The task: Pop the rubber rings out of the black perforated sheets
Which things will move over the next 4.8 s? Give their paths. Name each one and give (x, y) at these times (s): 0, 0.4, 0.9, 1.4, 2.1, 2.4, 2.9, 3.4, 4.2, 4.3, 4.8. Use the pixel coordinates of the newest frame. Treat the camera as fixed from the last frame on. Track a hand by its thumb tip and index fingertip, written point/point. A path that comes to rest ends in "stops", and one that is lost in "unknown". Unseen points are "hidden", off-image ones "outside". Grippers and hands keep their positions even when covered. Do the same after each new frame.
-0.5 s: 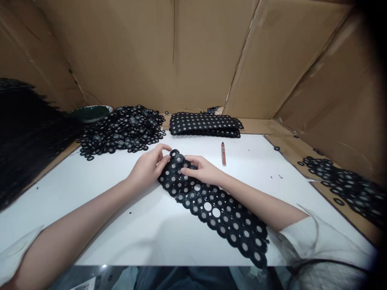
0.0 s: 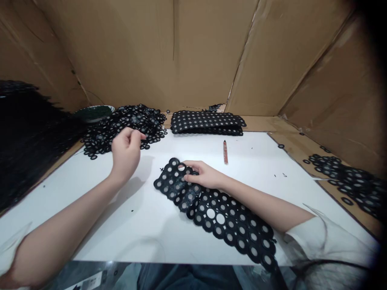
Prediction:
handful of black rubber rings: hidden hidden hidden (134, 137) (149, 147) (148, 151) hidden hidden (158, 150) hidden hidden
left hand: (145, 139)/(152, 144) (171, 160)/(175, 157) (167, 151)/(167, 162) (140, 137)/(143, 144) (151, 144)/(156, 144) (152, 136)/(148, 151) (160, 148)/(166, 151) (185, 186)/(178, 170) (160, 145)/(162, 147) (163, 147)/(164, 156) (184, 175)/(175, 186)
right hand: (183, 178)/(173, 170) (184, 176)/(173, 165) (182, 176)/(178, 174) (183, 176)/(183, 178) (184, 175)/(180, 173) (185, 174)/(181, 174) (184, 172)/(179, 171) (187, 175)/(179, 165) (188, 184)/(180, 174) (189, 183)/(180, 172) (189, 179)/(181, 169)

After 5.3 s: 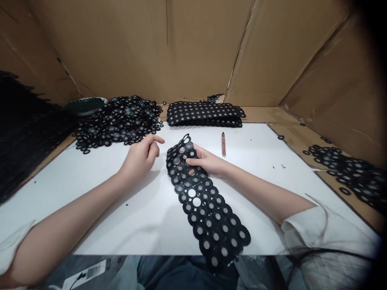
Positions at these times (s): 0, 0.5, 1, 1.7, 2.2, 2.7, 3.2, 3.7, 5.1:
black perforated rubber sheet: (199, 193) (198, 193) (192, 187) (190, 181) (189, 178) (188, 174) (187, 170) (185, 167) hidden
left hand: (156, 145)/(163, 144) (172, 158)/(173, 154) (165, 153)/(164, 152) (178, 175)/(174, 164) (170, 157)/(171, 160) (172, 179)/(171, 160) (169, 171)/(171, 165) (150, 137)/(159, 145) outside
right hand: (186, 162)/(180, 151) (185, 162)/(179, 151) (183, 170)/(179, 166) (183, 168)/(181, 161) (183, 166)/(181, 158) (188, 162)/(180, 154) (188, 162)/(183, 157) (188, 162)/(182, 158) unknown

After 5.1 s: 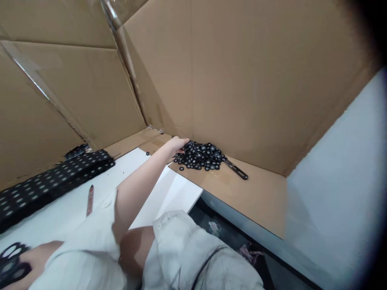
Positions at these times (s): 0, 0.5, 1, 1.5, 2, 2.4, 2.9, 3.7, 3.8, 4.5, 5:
black perforated rubber sheet: hidden hidden (66, 272) (73, 281) outside outside outside outside outside outside outside
red pen-shaped pick tool: (90, 201) (90, 201) (90, 201) (91, 208) (83, 213) outside outside outside outside outside outside
left hand: (190, 141)/(190, 141) (170, 130)/(172, 131) outside outside outside outside outside outside outside outside outside

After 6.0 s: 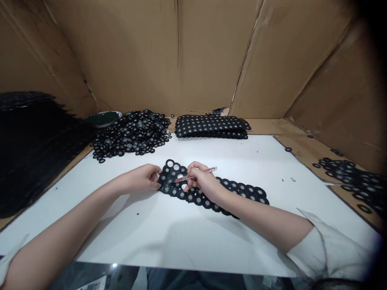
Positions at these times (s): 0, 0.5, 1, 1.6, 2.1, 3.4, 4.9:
black perforated rubber sheet: (210, 192) (211, 192) (215, 195) (207, 183) (208, 181) (208, 172) (205, 173)
red pen-shaped pick tool: (195, 175) (196, 176) (192, 178) (191, 171) (243, 184) (195, 173) (193, 167)
left hand: (160, 187)/(160, 184) (168, 184)/(161, 185) (173, 178)/(169, 183) (169, 168)/(167, 169) (168, 168)/(166, 169) (172, 174)/(169, 166) (170, 166)/(166, 171)
right hand: (189, 172)/(189, 174) (191, 174)/(191, 174) (189, 174)/(186, 174) (186, 167)/(185, 180) (232, 183)/(239, 184) (192, 172)/(191, 172) (189, 164)/(188, 166)

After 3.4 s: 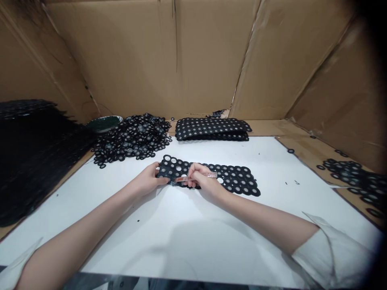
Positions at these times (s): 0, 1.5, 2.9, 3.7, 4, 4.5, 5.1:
black perforated rubber sheet: (209, 176) (206, 177) (206, 178) (203, 178) stops
red pen-shaped pick tool: (195, 177) (193, 171) (196, 170) (198, 167) (201, 171) (198, 175) (194, 179)
left hand: (172, 179)/(169, 170) (171, 170)/(167, 175) (175, 167)/(172, 170) (168, 164)/(172, 165) (167, 162)/(168, 166) (168, 162)/(169, 167) (166, 160)/(166, 162)
right hand: (192, 176)/(191, 177) (190, 169)/(189, 170) (194, 167)/(191, 169) (195, 165)/(193, 167) (198, 169)/(197, 170) (194, 173)/(193, 175) (190, 175)/(187, 178)

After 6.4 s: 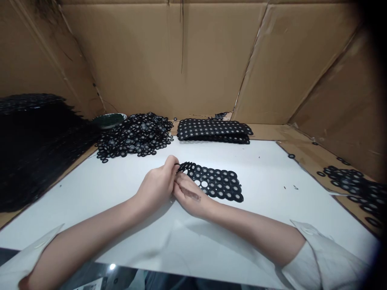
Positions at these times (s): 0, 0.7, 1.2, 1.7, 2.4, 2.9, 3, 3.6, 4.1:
black perforated rubber sheet: (201, 179) (191, 180) stops
red pen-shaped pick tool: (187, 191) (194, 171) (196, 172) (190, 175) (196, 170) (192, 175) (189, 175) (190, 173) (199, 171)
left hand: (177, 167)/(177, 169) (158, 162)/(163, 165) (169, 167)/(161, 168) (171, 168)/(163, 176) (167, 165)/(160, 173) (170, 165)/(163, 172) (172, 166)/(164, 173) (169, 166)/(160, 172) (167, 167)/(164, 173)
right hand: (173, 185)/(172, 192) (187, 165)/(185, 171) (192, 169)/(189, 173) (187, 173)/(183, 176) (194, 169)/(192, 172) (188, 172)/(187, 174) (186, 174)/(184, 175) (187, 171)/(187, 171) (196, 170)/(195, 170)

